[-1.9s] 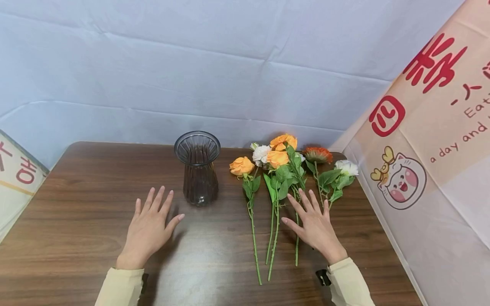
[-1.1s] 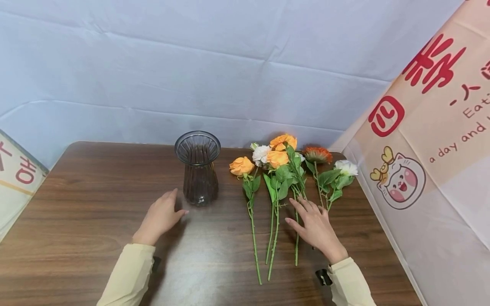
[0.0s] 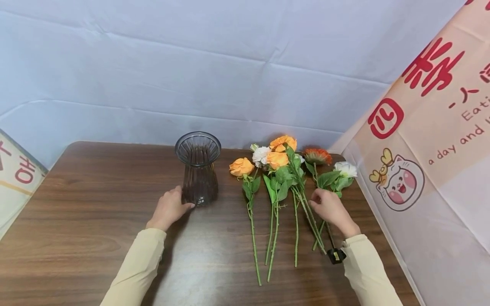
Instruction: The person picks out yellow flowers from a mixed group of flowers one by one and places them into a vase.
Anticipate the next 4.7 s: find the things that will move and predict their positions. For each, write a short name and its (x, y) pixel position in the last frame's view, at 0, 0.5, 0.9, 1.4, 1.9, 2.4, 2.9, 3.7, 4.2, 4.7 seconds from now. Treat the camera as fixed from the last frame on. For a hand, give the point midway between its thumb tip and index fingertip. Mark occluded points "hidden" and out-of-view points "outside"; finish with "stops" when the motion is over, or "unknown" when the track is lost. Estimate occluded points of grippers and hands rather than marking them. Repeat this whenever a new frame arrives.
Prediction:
yellow-orange carnation: (297, 170) (297, 170) (297, 170) (297, 170) (299, 170) (303, 165) (315, 161) (327, 163) stops
right hand: (316, 202) (314, 194) (313, 193) (312, 190) (313, 193) (313, 192) (315, 187) (313, 182) (307, 178) (307, 174)

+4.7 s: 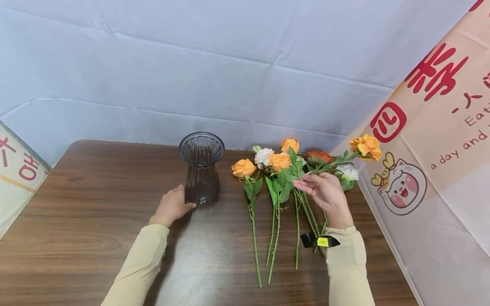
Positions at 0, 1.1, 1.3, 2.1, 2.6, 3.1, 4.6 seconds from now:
yellow-orange carnation: (329, 167) (338, 143) (334, 137) (320, 121) (300, 111) (271, 119) (231, 135)
right hand: (310, 176) (315, 148) (313, 141) (293, 127) (268, 128) (244, 142) (239, 164)

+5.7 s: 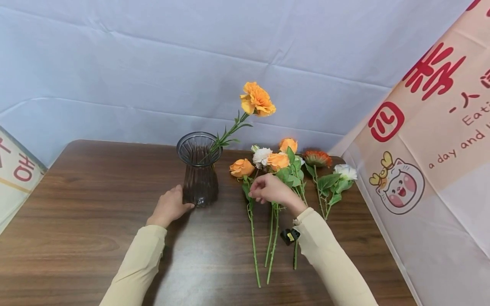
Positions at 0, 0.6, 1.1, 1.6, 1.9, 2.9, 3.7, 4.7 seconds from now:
yellow-orange rose: (250, 207) (250, 207) (250, 207) (250, 207) (250, 206) (249, 203) (257, 190) (278, 183)
right hand: (256, 194) (260, 215) (258, 220) (258, 220) (258, 219) (256, 215) (263, 203) (280, 189)

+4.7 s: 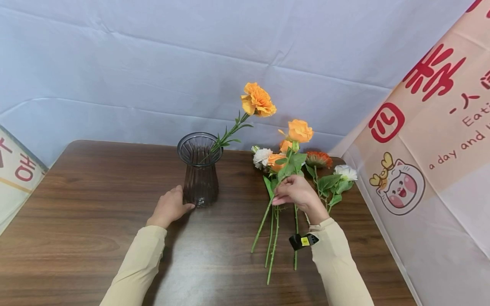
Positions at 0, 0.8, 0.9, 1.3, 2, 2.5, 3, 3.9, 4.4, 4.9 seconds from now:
yellow-orange rose: (279, 184) (286, 187) (286, 187) (286, 187) (287, 181) (289, 174) (292, 166) (293, 138) (290, 130) (287, 127)
right hand: (280, 189) (288, 190) (288, 190) (289, 188) (290, 183) (292, 175) (296, 167) (295, 140) (287, 133) (279, 132)

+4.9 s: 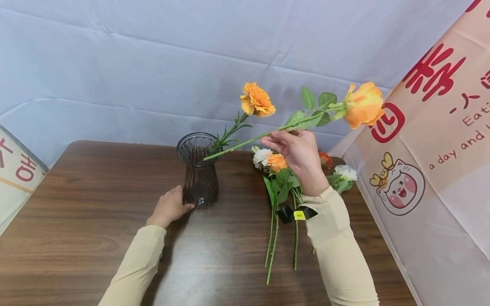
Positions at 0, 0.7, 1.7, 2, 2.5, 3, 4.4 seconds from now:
yellow-orange rose: (286, 128) (279, 125) (259, 126) (250, 131) (248, 133) (246, 132) (240, 134)
right hand: (278, 132) (267, 130) (246, 139) (239, 145) (239, 147) (239, 148) (247, 156)

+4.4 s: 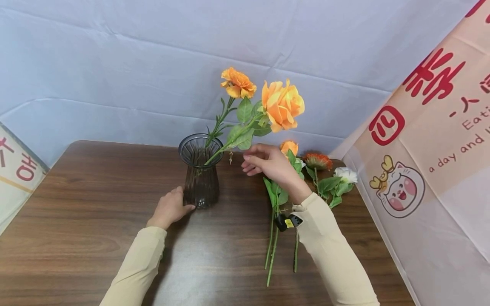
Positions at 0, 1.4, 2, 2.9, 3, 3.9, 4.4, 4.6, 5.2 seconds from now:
yellow-orange rose: (277, 205) (277, 205) (277, 205) (277, 205) (277, 205) (277, 204) (279, 203) (280, 202) (285, 197)
right hand: (249, 157) (286, 183) (299, 197) (284, 218) (283, 218) (283, 215) (284, 215) (285, 214) (288, 209)

